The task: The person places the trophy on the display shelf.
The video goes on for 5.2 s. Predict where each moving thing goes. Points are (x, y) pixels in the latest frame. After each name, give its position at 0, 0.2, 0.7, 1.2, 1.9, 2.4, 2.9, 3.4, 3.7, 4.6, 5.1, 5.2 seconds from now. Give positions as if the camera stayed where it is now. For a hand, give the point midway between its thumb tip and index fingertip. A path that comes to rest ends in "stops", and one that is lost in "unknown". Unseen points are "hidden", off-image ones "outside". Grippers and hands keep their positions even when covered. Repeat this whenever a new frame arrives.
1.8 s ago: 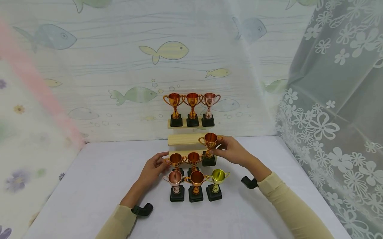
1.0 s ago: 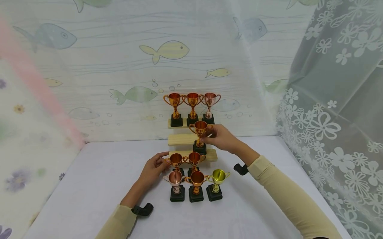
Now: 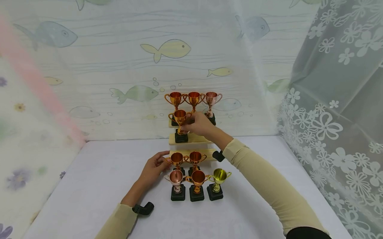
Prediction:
yellow-gold trophy with black base: (217, 184) (217, 184) (217, 184) (217, 184) (217, 184) (217, 184) (217, 184) (217, 184) (217, 184) (217, 183) (221, 178) (221, 177)
right hand: (180, 127) (177, 128) (176, 129) (179, 126) (194, 130) (205, 143) (217, 159) (221, 176) (218, 183) (215, 182) (218, 177) (218, 176)

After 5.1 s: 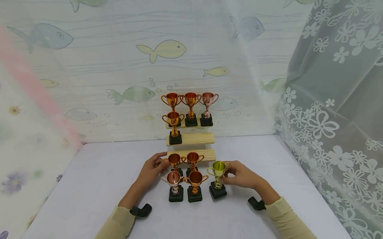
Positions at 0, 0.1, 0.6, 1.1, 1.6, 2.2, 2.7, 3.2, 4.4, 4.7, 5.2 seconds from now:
yellow-gold trophy with black base: (218, 179) (218, 177) (219, 169) (217, 155) (215, 141) (206, 132) (199, 129) (195, 128) (191, 128) stops
right hand: (216, 177) (216, 176) (217, 169) (215, 155) (213, 142) (205, 134) (197, 131) (193, 130) (192, 130) (198, 133) (200, 145)

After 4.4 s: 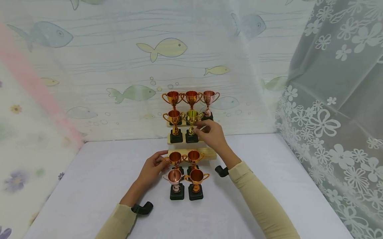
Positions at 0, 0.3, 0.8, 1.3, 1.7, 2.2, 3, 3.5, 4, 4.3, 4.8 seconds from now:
copper trophy with black base: (194, 162) (194, 162) (194, 162) (194, 162) (194, 162) (194, 163) (198, 158) (205, 147) (211, 133) (212, 126) (211, 124)
right hand: (193, 128) (199, 132) (201, 144) (198, 161) (194, 165) (193, 164) (197, 160) (204, 148) (210, 133) (211, 126) (209, 124)

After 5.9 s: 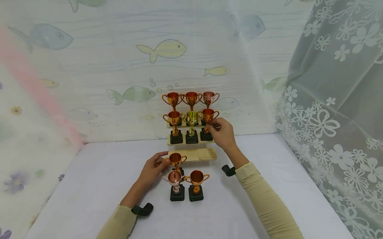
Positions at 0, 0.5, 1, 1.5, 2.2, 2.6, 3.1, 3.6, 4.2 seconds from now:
copper trophy with black base: (196, 185) (196, 185) (196, 185) (196, 185) (196, 185) (196, 186) (197, 186) (200, 182) (202, 173)
right hand: (205, 125) (209, 126) (209, 142) (203, 162) (197, 186) (195, 186) (195, 185) (197, 181) (199, 172)

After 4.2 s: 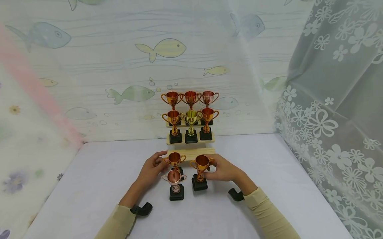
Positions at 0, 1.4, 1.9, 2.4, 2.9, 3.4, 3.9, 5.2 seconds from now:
copper trophy with black base: (200, 172) (193, 146) (183, 144) (178, 145) stops
right hand: (198, 172) (191, 146) (182, 144) (177, 147) (175, 146) (177, 146) (184, 150) (174, 165)

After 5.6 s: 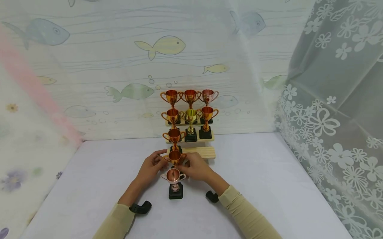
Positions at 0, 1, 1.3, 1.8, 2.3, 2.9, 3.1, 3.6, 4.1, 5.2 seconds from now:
copper trophy with black base: (175, 162) (186, 157) (190, 151) (194, 146) stops
right hand: (173, 164) (184, 158) (188, 152) (191, 147) (191, 145) (191, 146) (192, 146) (194, 157) (185, 170) (172, 185)

